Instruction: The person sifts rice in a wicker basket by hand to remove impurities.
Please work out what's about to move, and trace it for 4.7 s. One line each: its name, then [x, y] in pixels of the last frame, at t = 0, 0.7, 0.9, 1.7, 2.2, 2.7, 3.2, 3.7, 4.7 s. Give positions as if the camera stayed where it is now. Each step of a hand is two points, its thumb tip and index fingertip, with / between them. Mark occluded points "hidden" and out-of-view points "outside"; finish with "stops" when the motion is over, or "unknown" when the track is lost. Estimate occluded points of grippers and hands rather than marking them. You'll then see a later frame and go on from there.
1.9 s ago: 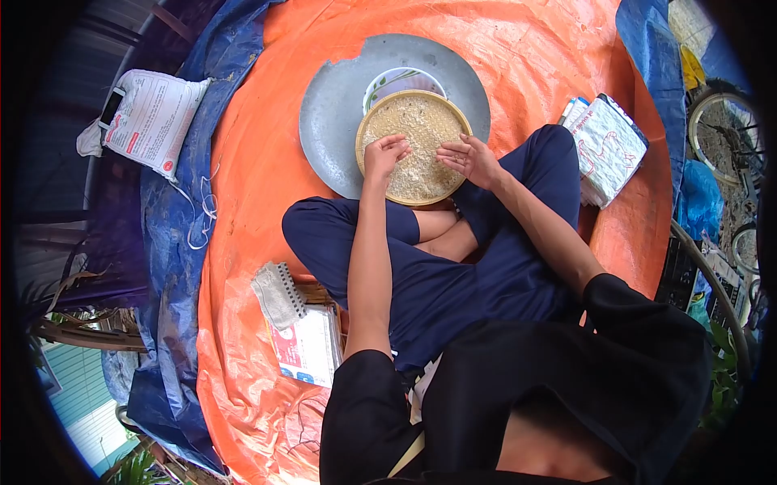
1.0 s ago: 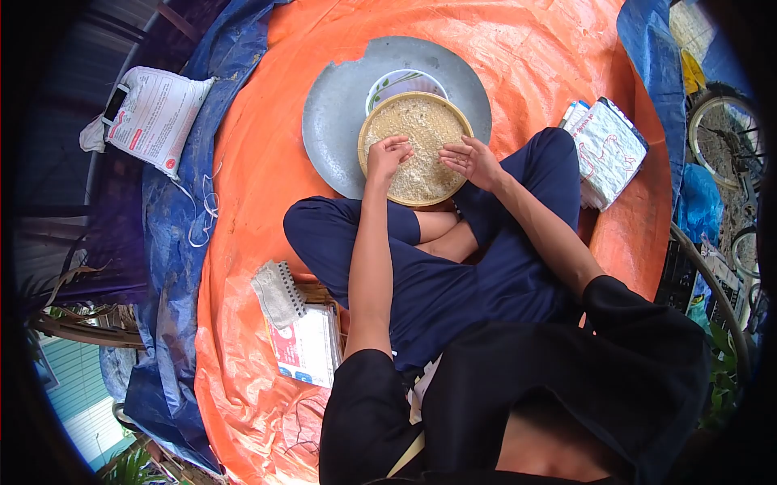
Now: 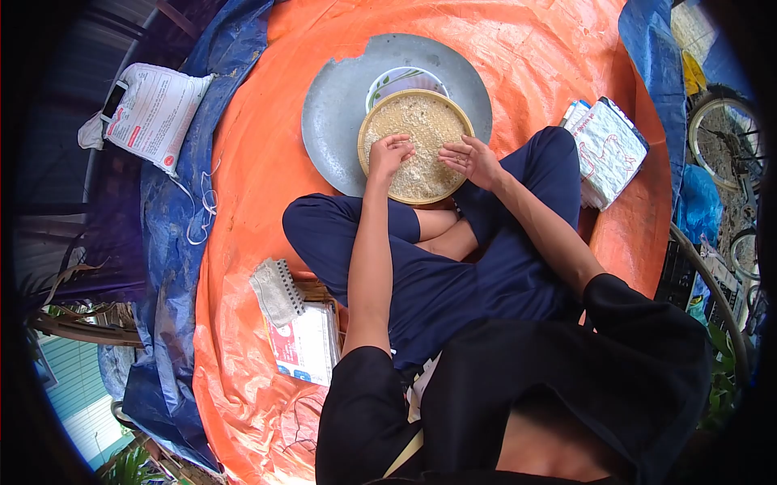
left hand: [411, 144]/[409, 138] [411, 145]/[408, 138] [411, 144]/[408, 138] [411, 144]/[408, 138] [395, 133]/[397, 135] [400, 138]/[399, 134] [405, 158]/[398, 143] [401, 138]/[398, 137] [394, 134]/[389, 134]

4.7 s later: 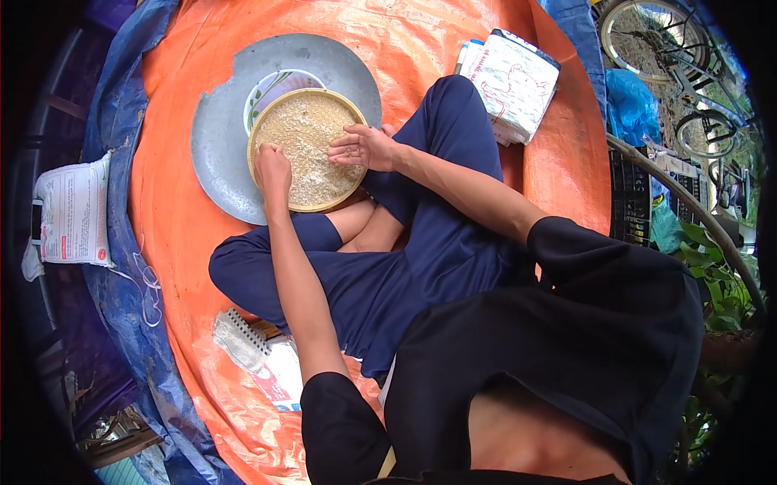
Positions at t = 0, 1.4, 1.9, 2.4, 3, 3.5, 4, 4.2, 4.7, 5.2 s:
left hand: [279, 148]/[276, 150] [553, 125]/[556, 114] [299, 150]/[293, 143] [269, 166]/[265, 167] [272, 166]/[266, 169] [272, 166]/[269, 169] [294, 157]/[289, 153] [317, 154]/[312, 148] [312, 154]/[291, 137] [320, 161]/[318, 153]
right hand: [345, 126]/[331, 147] [346, 131]/[332, 148] [333, 149]/[324, 158] [336, 140]/[327, 152] [336, 135]/[325, 153] [339, 133]/[326, 152] [342, 131]/[328, 151] stops

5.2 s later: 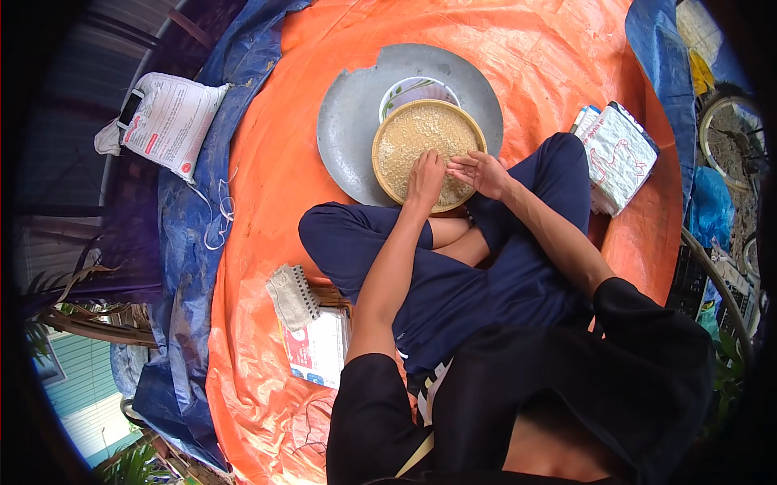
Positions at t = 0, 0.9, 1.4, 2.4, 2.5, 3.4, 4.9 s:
left hand: [438, 168]/[439, 161] [421, 148]/[422, 147] [414, 148]/[416, 145] [415, 151]/[418, 137] [415, 152]/[418, 137] [413, 155]/[419, 143] [404, 137]/[431, 140]

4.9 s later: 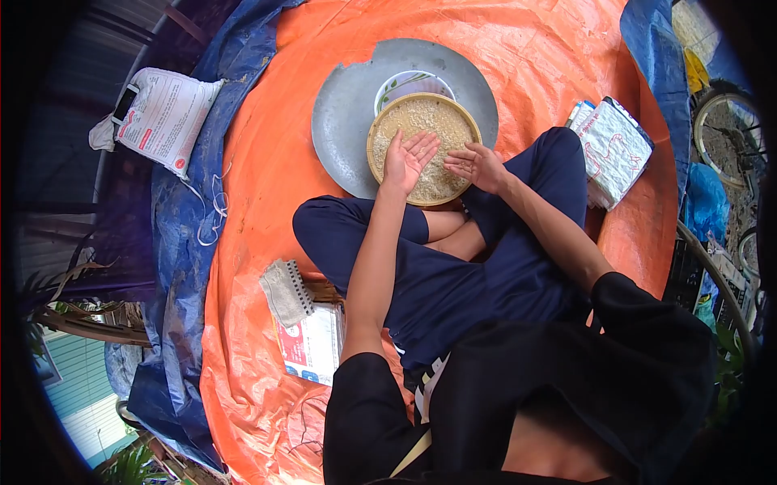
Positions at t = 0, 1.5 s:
left hand: [399, 129]/[426, 133] [445, 147]/[463, 135]

